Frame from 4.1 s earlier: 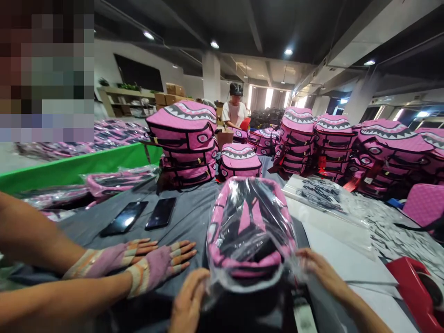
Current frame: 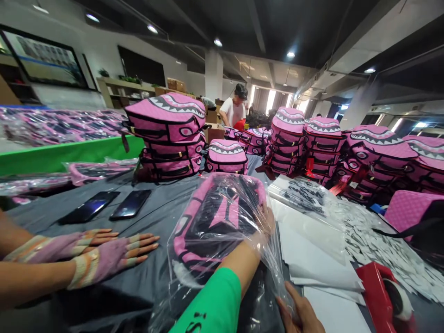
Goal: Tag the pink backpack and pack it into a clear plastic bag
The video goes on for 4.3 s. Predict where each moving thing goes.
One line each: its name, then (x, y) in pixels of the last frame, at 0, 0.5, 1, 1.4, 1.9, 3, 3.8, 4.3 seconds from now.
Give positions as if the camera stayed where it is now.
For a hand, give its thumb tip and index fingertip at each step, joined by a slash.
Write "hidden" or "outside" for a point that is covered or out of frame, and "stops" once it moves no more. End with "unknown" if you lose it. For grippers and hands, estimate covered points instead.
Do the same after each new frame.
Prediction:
clear plastic bag: (221, 248) (222, 249) (227, 242) (223, 249) (226, 259) (232, 250) (225, 244) (226, 236)
left hand: (288, 219)/(286, 209) (227, 274)/(247, 262) (170, 306)/(168, 293) (111, 315)/(112, 305) unknown

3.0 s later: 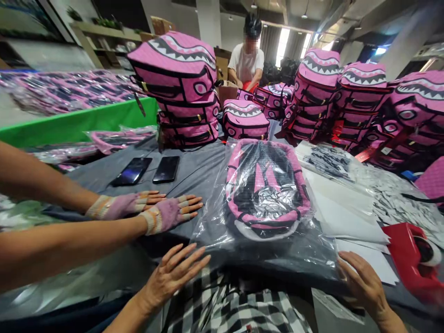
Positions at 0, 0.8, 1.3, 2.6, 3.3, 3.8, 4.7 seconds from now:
clear plastic bag: (266, 208) (266, 203) (265, 197) (264, 198) (264, 198) (263, 199) (259, 195)
left hand: (185, 264)/(204, 262) (196, 230)/(196, 219) (260, 231)/(252, 234) (261, 219)/(251, 227) stops
right hand: (342, 269)/(336, 263) (342, 227)/(333, 231) (347, 230)/(334, 234) (356, 227)/(353, 232) (441, 273)/outside unknown

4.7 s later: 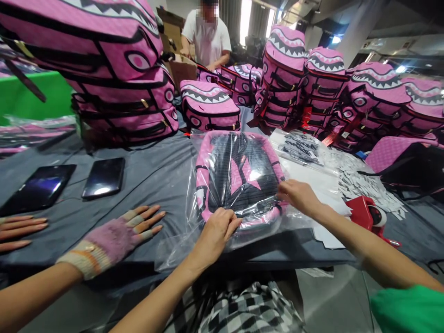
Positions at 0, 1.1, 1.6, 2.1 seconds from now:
clear plastic bag: (238, 192) (247, 190) stops
left hand: (241, 218)/(234, 228) (216, 223)/(213, 228) stops

